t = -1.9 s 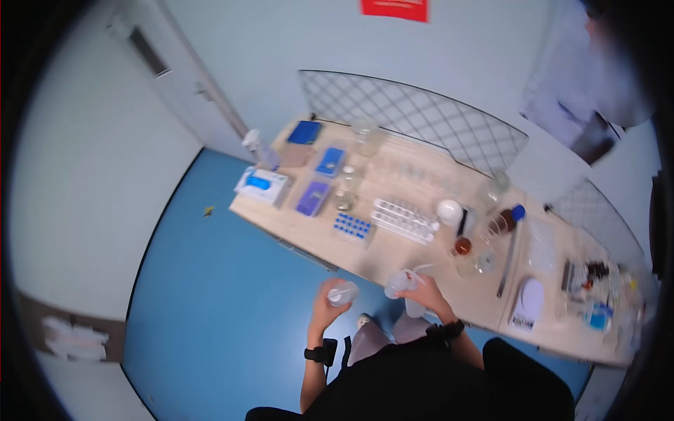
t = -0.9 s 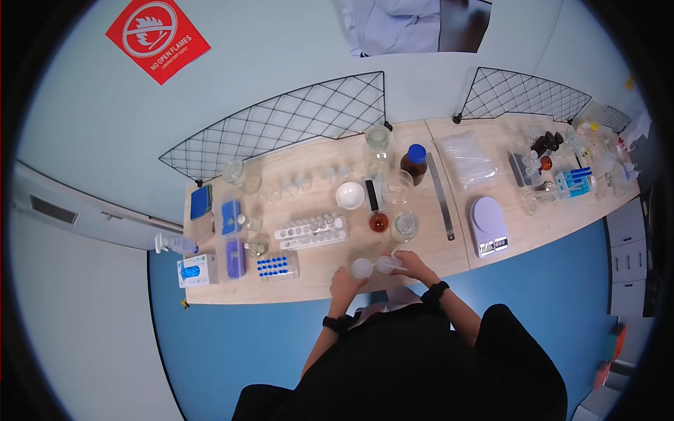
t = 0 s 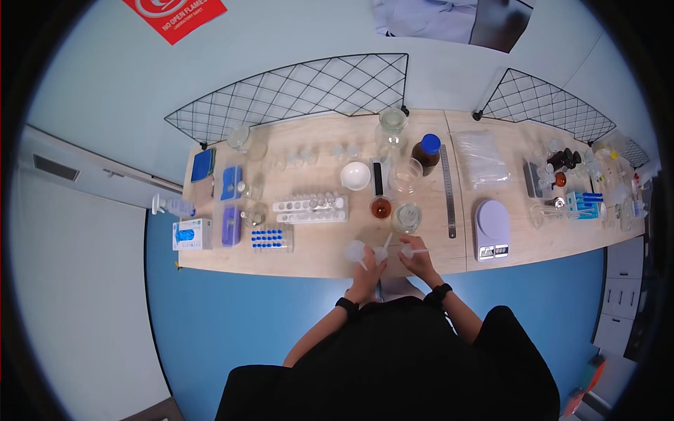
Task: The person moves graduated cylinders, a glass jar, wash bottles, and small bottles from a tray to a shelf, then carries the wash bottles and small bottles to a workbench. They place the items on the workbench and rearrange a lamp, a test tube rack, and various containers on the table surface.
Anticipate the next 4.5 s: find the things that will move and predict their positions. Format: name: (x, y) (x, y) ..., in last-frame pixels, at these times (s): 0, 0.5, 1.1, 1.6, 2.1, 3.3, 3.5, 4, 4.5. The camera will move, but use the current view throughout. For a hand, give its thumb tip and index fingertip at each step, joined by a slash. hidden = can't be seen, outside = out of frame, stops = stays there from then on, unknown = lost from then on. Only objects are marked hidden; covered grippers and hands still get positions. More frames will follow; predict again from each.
translucent plastic wash bottle: (379, 255) (380, 253) (380, 253) (377, 254) (377, 254) (377, 254) (377, 256) (371, 251) (365, 245)
left hand: (386, 260)/(373, 252) (387, 256)/(373, 250) (388, 262)/(373, 254) (353, 260)/(354, 236) (355, 253)/(332, 243) (356, 252)/(338, 247) (358, 253)/(340, 247) (359, 259)/(339, 247) (354, 258)/(333, 248)
right hand: (399, 255)/(400, 240) (406, 261)/(416, 245) (394, 260)/(399, 236) (402, 270)/(409, 245) (398, 269)/(404, 243) (391, 274)/(402, 261) (375, 272)/(387, 258) (362, 254)/(366, 245) (362, 251)/(365, 238)

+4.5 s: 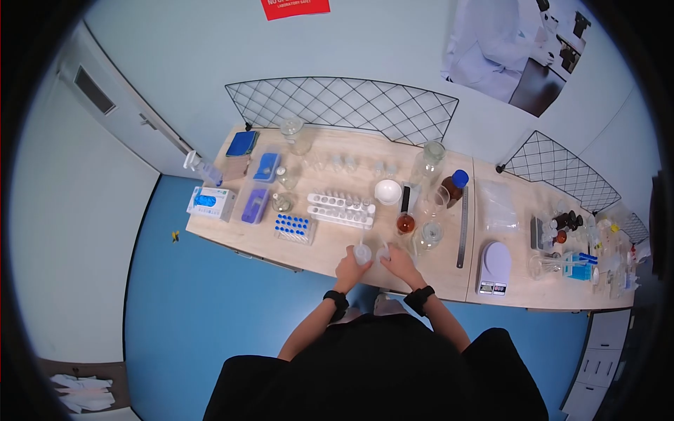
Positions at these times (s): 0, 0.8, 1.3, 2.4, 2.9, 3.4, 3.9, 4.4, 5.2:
left hand: (372, 262)/(354, 249) (370, 267)/(353, 247) (336, 292)/(318, 273) (346, 419)/(341, 418) outside outside outside outside outside
right hand: (381, 257)/(385, 247) (405, 270)/(418, 258) (400, 263)/(408, 242) (356, 351)/(356, 348) outside outside outside outside outside

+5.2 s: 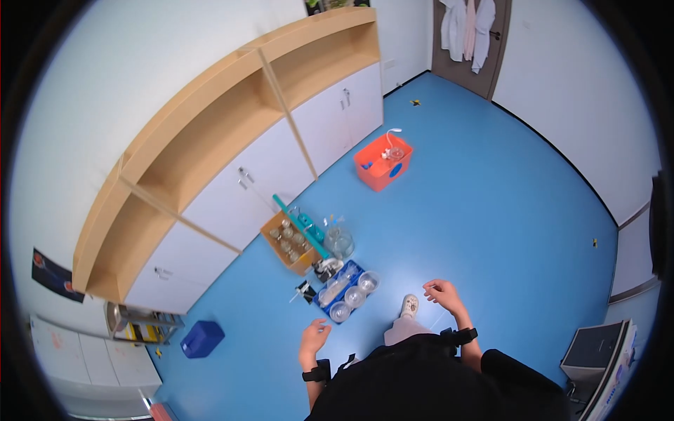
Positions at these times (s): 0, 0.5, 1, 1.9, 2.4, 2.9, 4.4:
large lidded glass jar: (395, 155) (395, 155) (395, 155) (395, 155) (395, 155) (395, 159) (367, 65)
left hand: (331, 326)/(324, 320) (400, 222)/(395, 219) (400, 146)/(397, 145) (385, 134)/(383, 137) (389, 154)/(387, 161) (392, 158)/(391, 166) (365, 64)/(357, 70)
right hand: (428, 289)/(424, 288) (473, 225)/(469, 226) (460, 146)/(458, 150) (414, 132)/(414, 136) (404, 148)/(407, 155) (398, 156)/(400, 161) (367, 59)/(374, 64)

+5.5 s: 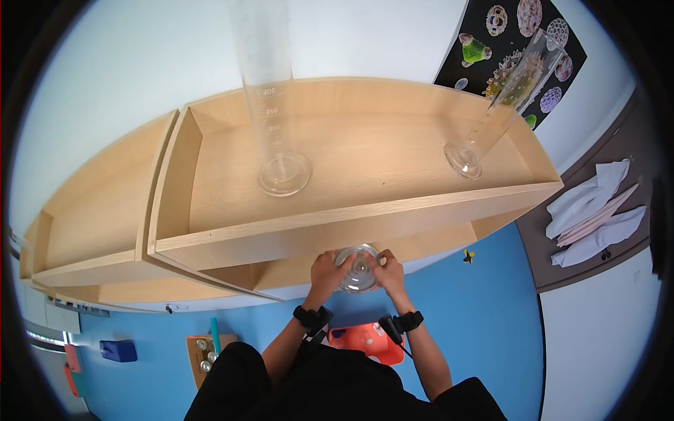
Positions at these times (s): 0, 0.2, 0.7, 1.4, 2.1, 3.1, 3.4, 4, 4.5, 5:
large lidded glass jar: (358, 268) (355, 267) (359, 274) (541, 277) (449, 108) (437, 122) stops
glass graduated cylinder: (502, 107) (502, 107) (502, 107) (502, 107) (502, 107) (502, 107) (502, 107) (509, 105) (518, 152) hidden
left hand: (351, 257)/(335, 249) (347, 269)/(336, 254) (365, 299)/(346, 259) (517, 334)/(513, 223) (466, 126)/(437, 64) (412, 167)/(381, 101) (390, 344)/(400, 281) (318, 362)/(315, 324) (355, 345)/(358, 324) (357, 349)/(354, 345)
right hand: (366, 254)/(377, 259) (366, 251)/(377, 256) (374, 262)/(375, 260) (602, 275)/(562, 274) (505, 50)/(481, 73) (507, 114)/(488, 117) (516, 143)/(510, 143) (488, 128)/(498, 114) (552, 171)/(546, 164) (411, 370)/(406, 371)

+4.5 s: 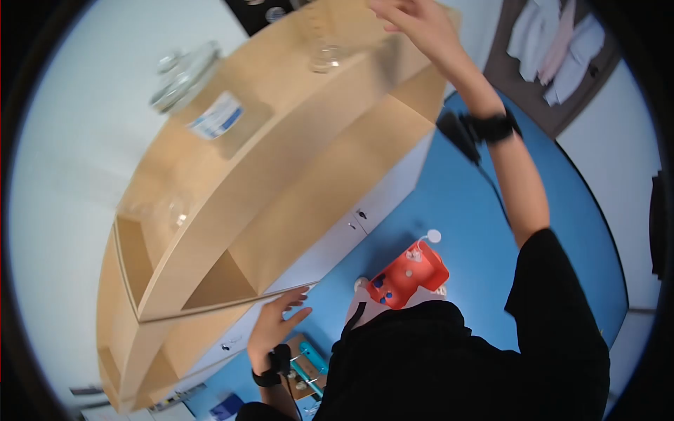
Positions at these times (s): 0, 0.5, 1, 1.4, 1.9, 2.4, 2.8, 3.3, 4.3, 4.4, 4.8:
white gooseneck clip lamp: (420, 242) (420, 242) (420, 242) (420, 242) (417, 248) (432, 252) (458, 277) (509, 323) outside outside outside
left hand: (309, 311)/(305, 290) (379, 296)/(376, 293) (399, 294)/(397, 294) (391, 309)/(387, 314) (400, 291)/(399, 295) (406, 286)/(400, 279) (422, 273)/(421, 276) (474, 308)/(472, 309) outside outside outside
right hand: (375, 9)/(375, 8) (446, 291)/(443, 294) (436, 291)/(433, 294) (420, 284)/(422, 281) (410, 252)/(412, 254) (429, 263)/(428, 266) (474, 288)/(473, 286) (517, 359)/(522, 345) outside outside outside

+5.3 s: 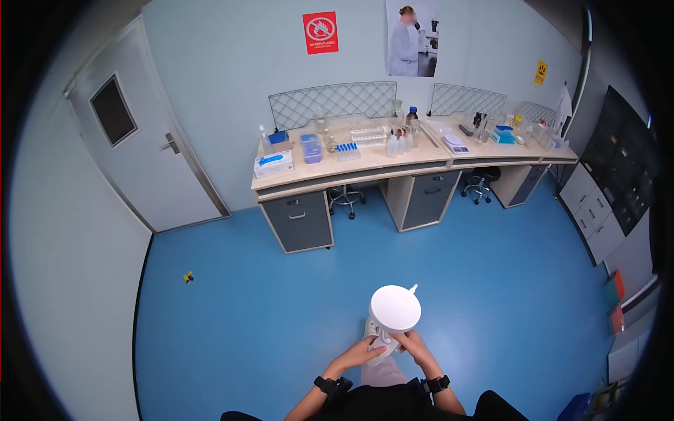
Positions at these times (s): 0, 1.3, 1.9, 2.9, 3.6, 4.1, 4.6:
white gooseneck clip lamp: (392, 320) (369, 119) (356, 88) (340, 93) stops
left hand: (384, 346)/(383, 338) (356, 130)/(351, 126) (342, 106)/(339, 105) (336, 110)/(337, 110) (336, 103)/(336, 102) (338, 104)/(337, 103) (332, 110)/(331, 109)
right hand: (392, 332)/(393, 334) (367, 112)/(365, 114) (344, 80)/(345, 74) (335, 85)/(331, 78) stops

